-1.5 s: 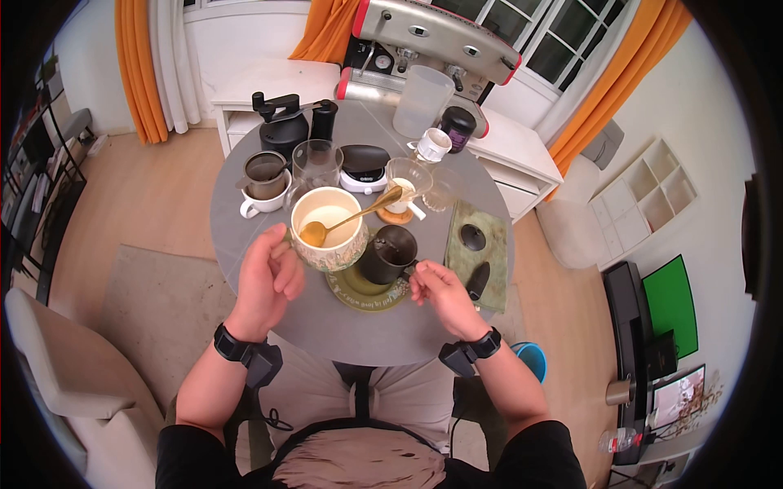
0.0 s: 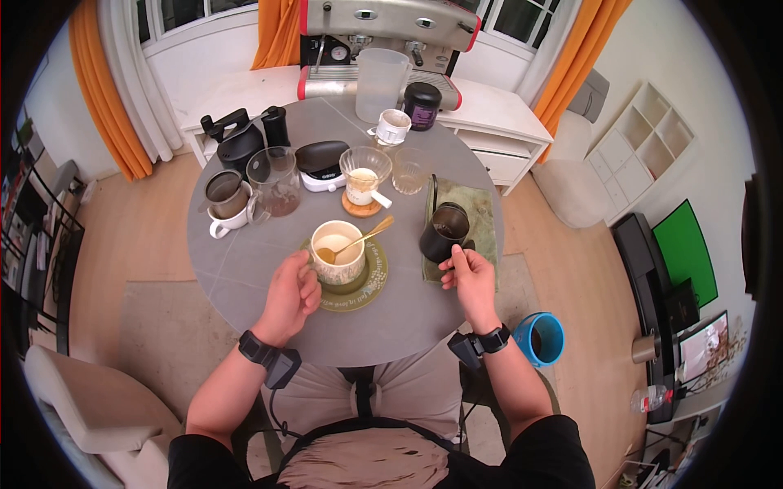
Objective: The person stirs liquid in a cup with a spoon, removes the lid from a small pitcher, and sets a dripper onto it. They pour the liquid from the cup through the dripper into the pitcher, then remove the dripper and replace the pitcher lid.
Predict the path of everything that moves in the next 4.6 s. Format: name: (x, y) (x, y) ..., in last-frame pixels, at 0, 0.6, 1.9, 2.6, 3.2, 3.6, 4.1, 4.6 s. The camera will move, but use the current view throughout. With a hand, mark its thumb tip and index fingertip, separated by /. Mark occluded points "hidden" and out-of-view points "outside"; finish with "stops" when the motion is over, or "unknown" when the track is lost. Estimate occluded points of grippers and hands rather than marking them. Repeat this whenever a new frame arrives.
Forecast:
small black pitcher: (444, 232) (444, 233) (444, 235) (443, 233) (458, 206) stops
round black pitcher lid: (452, 214) (452, 214) (452, 214) (464, 201) (509, 220) (503, 222) (464, 189) (461, 197)
left hand: (303, 252)/(307, 267) (304, 257)/(305, 275) (462, 261)/(437, 274) (456, 256)/(460, 268) (454, 220)/(456, 235) (457, 220)/(461, 237) stops
right hand: (456, 246)/(448, 266) (456, 248)/(461, 254) (486, 241)/(490, 238) (472, 199)/(474, 197) (521, 222)/(516, 222) (516, 220)/(511, 222) (469, 180)/(479, 182) (463, 191)/(473, 190)

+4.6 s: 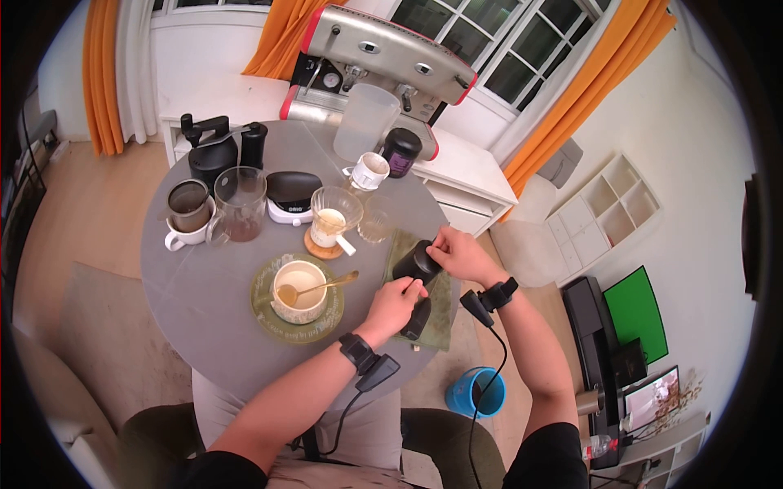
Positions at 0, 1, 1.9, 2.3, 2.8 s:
left hand: (419, 283)/(421, 298) (420, 281)/(419, 297) (427, 294)/(412, 278) (292, 329)/(306, 332) (244, 319)/(253, 313)
right hand: (430, 250)/(440, 250) (426, 249)/(437, 250) (426, 246)/(437, 251) (440, 270)/(443, 285) (426, 274)/(417, 283)

